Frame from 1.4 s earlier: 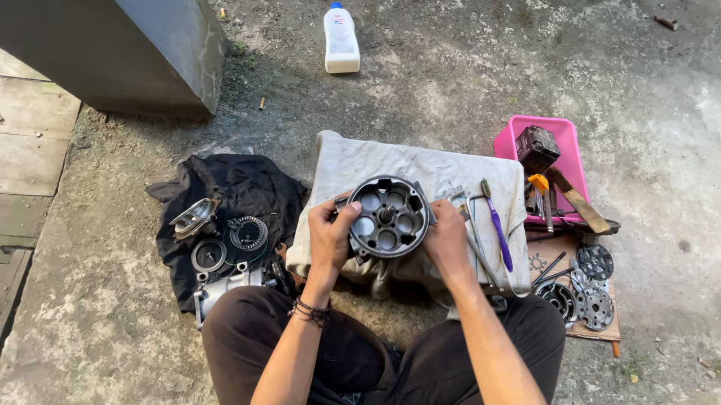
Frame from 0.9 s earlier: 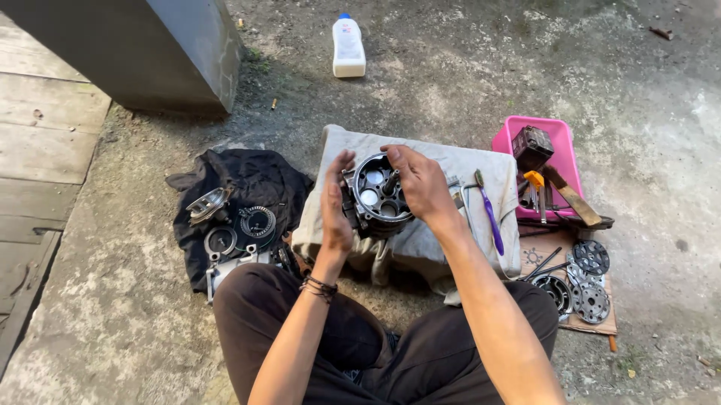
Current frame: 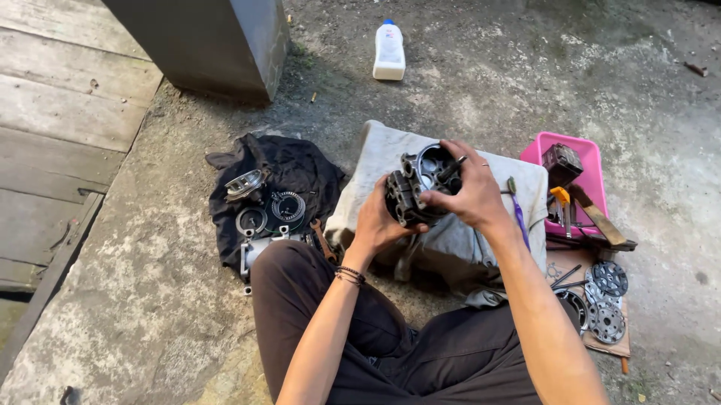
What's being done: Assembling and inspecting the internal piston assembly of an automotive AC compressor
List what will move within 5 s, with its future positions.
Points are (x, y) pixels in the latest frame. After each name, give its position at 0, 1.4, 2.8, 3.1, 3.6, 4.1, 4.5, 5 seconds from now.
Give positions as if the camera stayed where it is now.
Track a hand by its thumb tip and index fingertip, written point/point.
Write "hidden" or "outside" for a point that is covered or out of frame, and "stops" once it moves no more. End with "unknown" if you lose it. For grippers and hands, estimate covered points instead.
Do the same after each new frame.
metal AC compressor cylinder assembly: (422, 187) (417, 172) (412, 166) (414, 168) (445, 194) (452, 213) (442, 209) (439, 202)
left hand: (427, 230)/(391, 173) (419, 210)/(383, 161) (404, 192)/(376, 161) (409, 200)/(377, 161) (448, 234)/(395, 166) (454, 259)/(414, 182) (422, 254)/(393, 164) (390, 202)/(394, 164)
right hand: (419, 203)/(442, 142) (419, 170)/(440, 127) (400, 167)/(421, 123) (412, 179)/(428, 123) (474, 214)/(472, 167) (483, 239)/(489, 204) (474, 237)/(473, 195) (457, 225)/(483, 169)

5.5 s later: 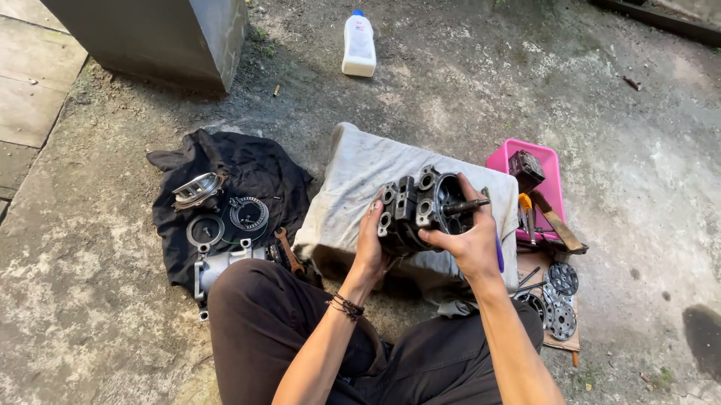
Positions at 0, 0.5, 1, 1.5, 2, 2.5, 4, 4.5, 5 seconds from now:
metal AC compressor cylinder assembly: (422, 211) (420, 205) (418, 206) (415, 210) (427, 218) (440, 222) stops
L-shaped metal socket wrench: hidden hidden (483, 241) (483, 241) (483, 241) (482, 245) (510, 230) (476, 235) (520, 239)
left hand: (378, 202)/(385, 189) (380, 194)/(379, 199) (427, 233)/(402, 170) (395, 207)/(398, 174) (434, 257)/(410, 187) (447, 272)/(424, 194) (440, 257)/(435, 171) stops
right hand: (416, 240)/(459, 176) (424, 226)/(457, 171) (400, 230)/(428, 170) (401, 256)/(424, 170) (479, 268)/(490, 253) (472, 272)/(483, 262) (511, 262)/(502, 261) (486, 270)/(483, 266) (521, 273)/(518, 263)

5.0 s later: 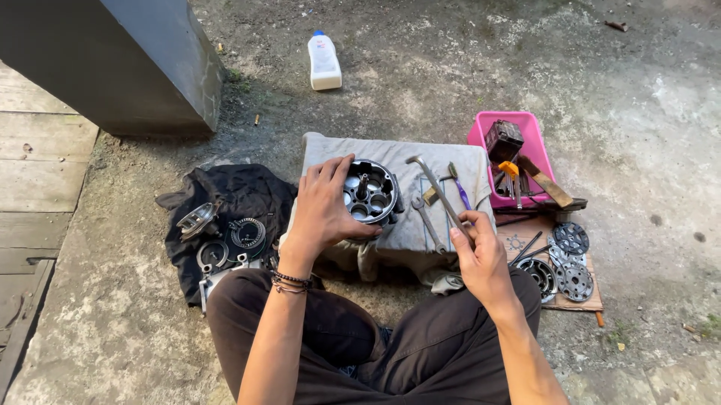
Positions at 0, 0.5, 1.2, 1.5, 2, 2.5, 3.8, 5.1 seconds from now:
L-shaped metal socket wrench: (440, 197) (432, 206) (435, 204) (505, 187) (423, 218) (458, 206) (435, 196) hidden
left hand: (379, 231)/(352, 154) (377, 231)/(351, 154) (376, 230)/(351, 154) (377, 230)/(352, 154) (375, 230)/(350, 155) (374, 231)/(351, 154) (285, 219)/(309, 173) (295, 219)/(315, 182)
right hand: (454, 230)/(453, 222) (461, 235)/(452, 238) (464, 232)/(455, 235) (503, 241)/(492, 234) (441, 244)/(441, 239) (479, 231)/(466, 237) (421, 197)/(431, 181) (419, 196)/(417, 149)

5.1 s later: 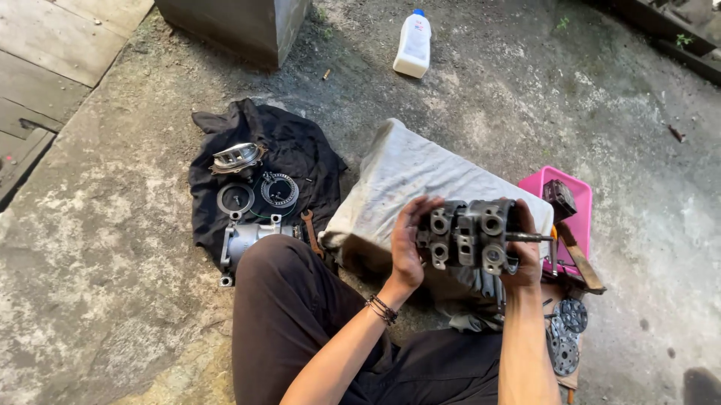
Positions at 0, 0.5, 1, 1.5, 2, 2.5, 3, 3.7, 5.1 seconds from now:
metal AC compressor cylinder assembly: (466, 236) (465, 236) (469, 235) (477, 225) (464, 221) (449, 236) (476, 256) (480, 261) (510, 284)
left hand: (398, 228)/(428, 195) (420, 220)/(437, 193) (427, 223)/(442, 196) (448, 217)/(447, 186) (410, 194)/(419, 198) (385, 195)/(410, 207) (449, 238)/(429, 218) (467, 269)/(431, 221) (434, 270)/(448, 224)
right hand: (502, 246)/(520, 200) (499, 247)/(517, 202) (500, 246)/(515, 199) (510, 237)/(524, 190) (534, 217)/(516, 203) (516, 238)/(498, 224) (555, 227)/(513, 225) (584, 268)/(516, 230) (603, 320)/(585, 252)

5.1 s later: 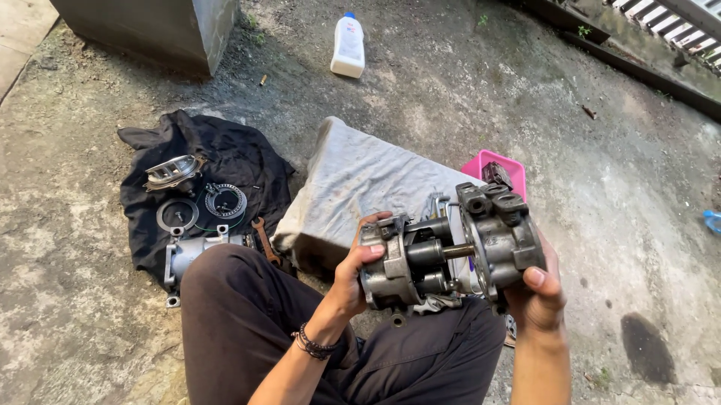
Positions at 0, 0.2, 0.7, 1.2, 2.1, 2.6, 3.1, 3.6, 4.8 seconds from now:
metal AC compressor cylinder assembly: (448, 254) (457, 256) (449, 260) (450, 267) (449, 261) (445, 268) (445, 279) (459, 279) (453, 273)
left hand: (381, 250)/(391, 209) (377, 246)/(390, 216) (378, 239)/(398, 246) (375, 239)/(406, 250) (376, 238)/(404, 243) (369, 248)/(408, 246) (364, 272)/(393, 223) (380, 281)/(392, 227) (374, 296)/(373, 225)
right hand: (522, 272)/(505, 218) (536, 271)/(521, 205) (529, 319)/(509, 183) (555, 314)/(501, 203) (509, 305)/(484, 176) (522, 329)/(481, 203) (516, 333)/(498, 237) (530, 318)/(506, 191) (535, 307)/(505, 191)

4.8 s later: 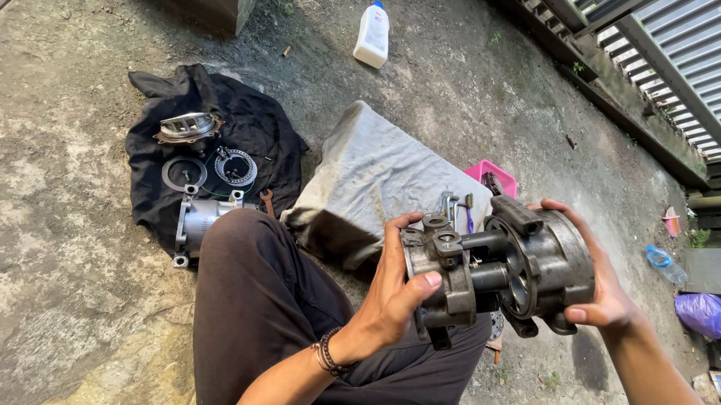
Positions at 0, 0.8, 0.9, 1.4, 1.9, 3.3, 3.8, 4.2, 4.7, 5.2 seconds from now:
metal AC compressor cylinder assembly: (496, 270) (492, 268) (492, 264) (477, 252) (466, 242) (479, 241) (486, 247) (495, 248) (493, 253) (494, 259)
left hand: (431, 282)/(422, 212) (435, 287)/(424, 211) (433, 282)/(424, 209) (414, 249)/(420, 199) (406, 196)/(422, 201) (442, 213)/(430, 187) (474, 216)/(449, 185) (502, 222)/(470, 188) (488, 221)/(464, 196) (496, 229)/(468, 203)
right hand: (569, 311)/(542, 199) (567, 291)/(522, 203) (570, 286)/(523, 202) (550, 257)/(510, 212) (528, 224)/(513, 190) (537, 284)/(520, 191) (520, 296)/(519, 210) (519, 295)/(519, 221) (514, 307)/(533, 236) (510, 314)/(528, 242)

